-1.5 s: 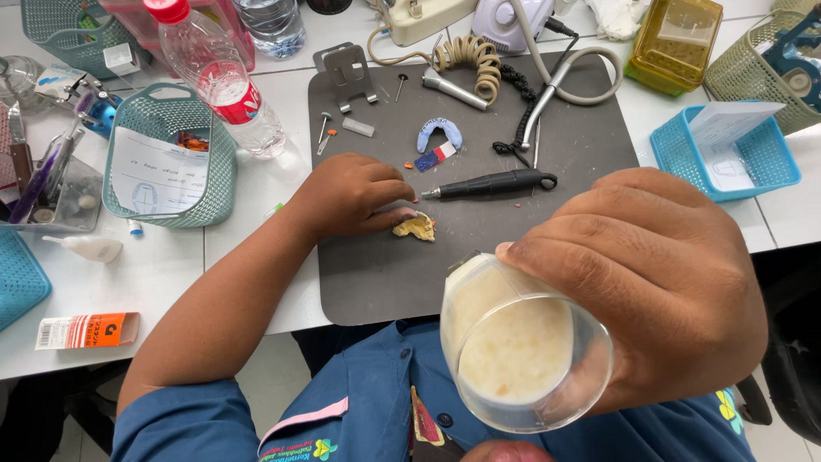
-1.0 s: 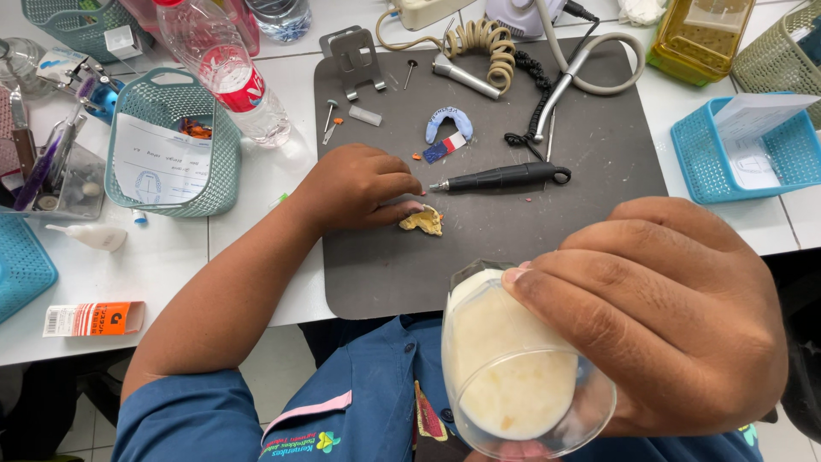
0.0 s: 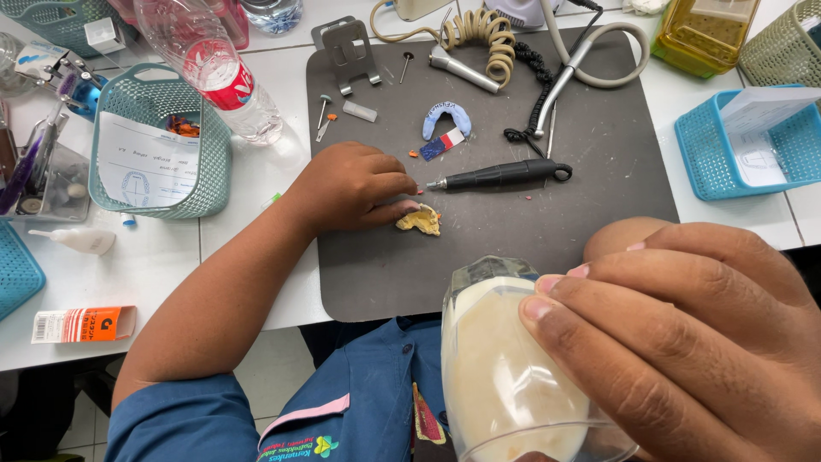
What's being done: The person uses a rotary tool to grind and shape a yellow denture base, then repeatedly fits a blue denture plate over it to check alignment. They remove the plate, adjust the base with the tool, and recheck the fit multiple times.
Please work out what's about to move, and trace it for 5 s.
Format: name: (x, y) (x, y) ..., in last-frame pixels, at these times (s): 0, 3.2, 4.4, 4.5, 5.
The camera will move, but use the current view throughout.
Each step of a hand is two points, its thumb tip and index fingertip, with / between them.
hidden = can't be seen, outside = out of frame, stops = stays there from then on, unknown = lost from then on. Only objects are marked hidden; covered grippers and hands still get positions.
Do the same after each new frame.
clear drinking glass of milky drink: (520, 370) (279, 66) stops
yellow dental cast: (419, 221) (419, 221) (419, 221) (419, 221) (444, 225)
left hand: (413, 212)/(409, 195) (417, 227)/(399, 209) (409, 177)/(409, 157) (424, 209)/(423, 184) (431, 236)/(424, 207)
right hand: (534, 391)/(533, 315) (328, 80)/(324, 3) (477, 130)/(474, 111) (473, 130)/(478, 106) (471, 136)/(475, 121)

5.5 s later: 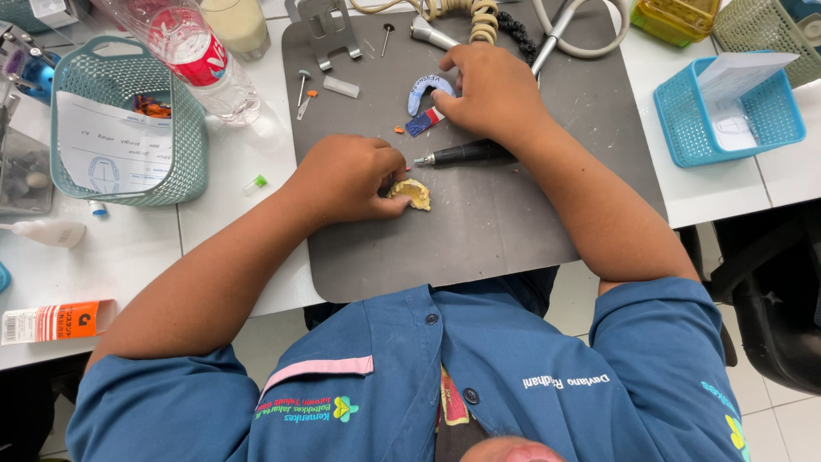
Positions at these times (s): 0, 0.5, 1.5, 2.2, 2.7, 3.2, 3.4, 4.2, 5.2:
yellow dental cast: (412, 194) (418, 159) (391, 122) (402, 145) (412, 160) (402, 143) (403, 140) (370, 121) (398, 135)
blue horseshoe dental cast: (427, 87) (452, 77) hidden hidden (453, 81) (453, 81) (451, 87) (359, 132) (382, 114)
blue, red and white articulating paper strip: (423, 121) (423, 121) (424, 109) (419, 128) (412, 133) (397, 111) (396, 107) (381, 98) (381, 88)
left hand: (404, 202)/(395, 177) (405, 168)/(395, 157) (375, 110)/(374, 110) (388, 128)/(400, 120) (402, 147)/(406, 137) (389, 130)/(395, 121) (390, 129)/(394, 120) (373, 121)/(371, 107) (377, 131)/(381, 110)
right hand: (441, 94)/(448, 70) (466, 84)/(473, 70) (437, 106)/(439, 96) (433, 118)/(425, 107) (419, 133)/(413, 107) (437, 118)/(477, 74) (438, 105)/(470, 75) (381, 173)/(391, 117) (397, 159)/(414, 99)

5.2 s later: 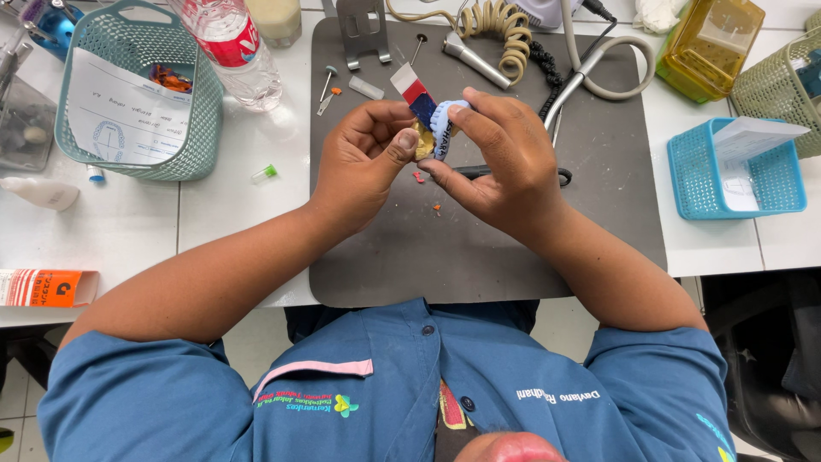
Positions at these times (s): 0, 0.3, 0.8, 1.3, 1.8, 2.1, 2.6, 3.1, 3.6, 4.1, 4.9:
yellow dental cast: (423, 142) (423, 146) (423, 153) (423, 156) (432, 117) (435, 114) (434, 115) (438, 115) (423, 133) (419, 141) (425, 154)
blue horseshoe dental cast: (443, 126) (442, 129) (437, 133) (434, 135) (428, 135) (422, 135) (424, 137) (431, 141) (430, 144) (427, 147) (434, 166)
blue, red and white articulating paper strip: (414, 94) (412, 100) (419, 113) (417, 122) (414, 132) (400, 128) (407, 126) (412, 118) (440, 124) (447, 125) (465, 136)
left hand: (410, 137)/(415, 116) (409, 141)/(417, 108) (418, 151)/(432, 114) (424, 153)/(438, 114) (420, 153)/(430, 113) (419, 152)/(427, 110) (415, 150)/(421, 118) (412, 146)/(421, 117) (418, 160)/(430, 123) (417, 165)/(431, 125) (436, 188)/(440, 117)
right hand: (425, 167)/(458, 113) (425, 172)/(451, 118) (427, 178)/(447, 125) (429, 177)/(444, 126) (425, 182)/(449, 129) (422, 179)/(450, 130) (419, 180)/(449, 133) (419, 186)/(450, 139) (417, 194)/(454, 145) (416, 200)/(451, 152) (449, 157)/(467, 142)

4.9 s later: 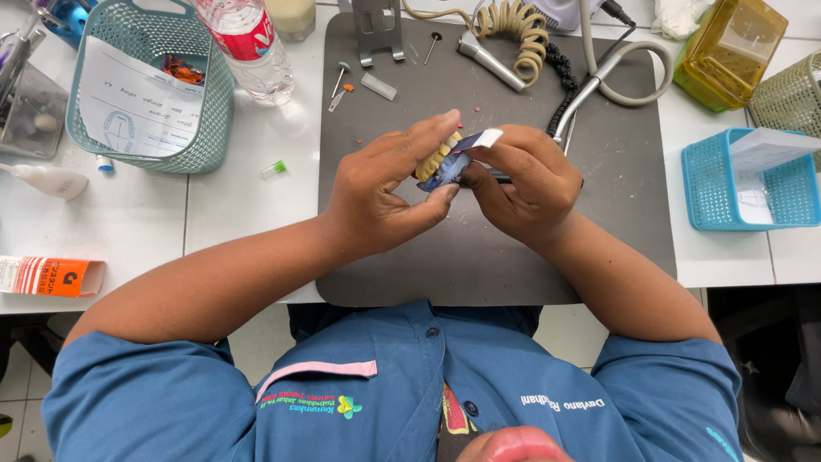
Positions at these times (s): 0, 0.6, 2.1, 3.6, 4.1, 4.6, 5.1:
yellow dental cast: (436, 157) (447, 154) (433, 124) (443, 148) (420, 134) (428, 151) (428, 152)
blue horseshoe dental cast: (446, 172) (444, 178) (429, 147) (433, 167) (436, 152) (425, 170) (426, 171)
blue, red and white articulating paper strip: (477, 140) (479, 156) (464, 143) (461, 171) (461, 129) (461, 155) (456, 152)
left hand: (446, 191)/(452, 119) (458, 194)/(458, 124) (433, 166)/(429, 110) (438, 184)/(440, 134) (438, 158)/(433, 123) (441, 171)/(439, 132) (440, 169)/(438, 134)
right hand: (460, 160)/(479, 146) (458, 160)/(472, 157) (445, 171)/(466, 108) (459, 179)/(466, 130) (460, 176)/(455, 128) (457, 162)/(461, 145) (470, 159)/(480, 156)

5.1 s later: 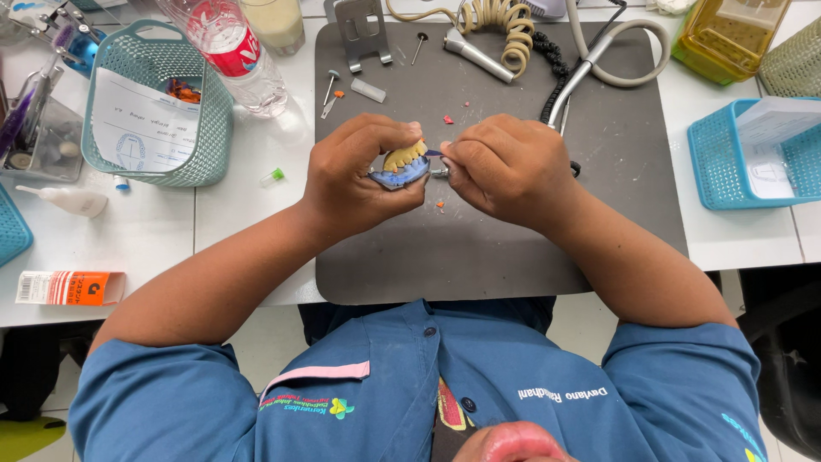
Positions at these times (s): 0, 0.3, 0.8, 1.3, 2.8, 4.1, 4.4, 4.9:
yellow dental cast: (404, 155) (378, 120) (401, 130) (415, 129) (423, 161) (412, 206) stops
blue horseshoe dental cast: (402, 175) (382, 138) (407, 146) (433, 146) (447, 91) stops
blue, red and white articulating paper strip: (434, 153) (479, 95) hidden hidden hidden (453, 126) stops
black rotary handpiece: (488, 171) (488, 171) (488, 171) (488, 171) (488, 171) hidden hidden (471, 173)
small white tooth crown: hidden hidden hidden hidden hidden hidden (424, 158) (406, 153)
left hand: (420, 171)/(410, 136) (397, 147)/(388, 108) (417, 156)/(409, 118) (393, 118)/(414, 109) (412, 133)/(429, 134) (422, 177)/(420, 166) (422, 178)/(423, 167) (402, 162)/(400, 152)
right hand: (449, 158)/(458, 155) (497, 105)/(503, 103) (429, 175)/(447, 129) (447, 155)/(462, 131) (458, 135)/(468, 125) (437, 168)/(419, 156) (436, 168)/(427, 158) (478, 194)/(470, 160)

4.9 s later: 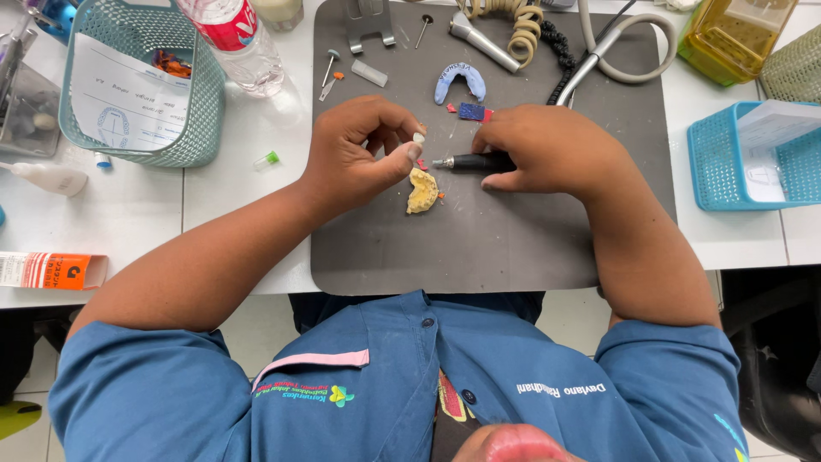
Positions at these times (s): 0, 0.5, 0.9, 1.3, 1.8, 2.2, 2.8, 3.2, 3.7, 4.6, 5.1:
black rotary handpiece: (485, 162) (480, 106) (486, 141) (472, 164) (464, 169) (461, 168) (460, 172) (462, 167) (461, 170) (460, 173) (464, 167)
small white tooth crown: (418, 139) (413, 148) (425, 159) (433, 181) stops
left hand: (413, 148)/(412, 137) (412, 154)/(404, 139) (424, 167)/(416, 153) (431, 186)/(422, 173) stops
right hand: (486, 183)/(480, 148) (488, 122)/(471, 109) (452, 164)/(490, 151) (433, 204)/(488, 169) stops

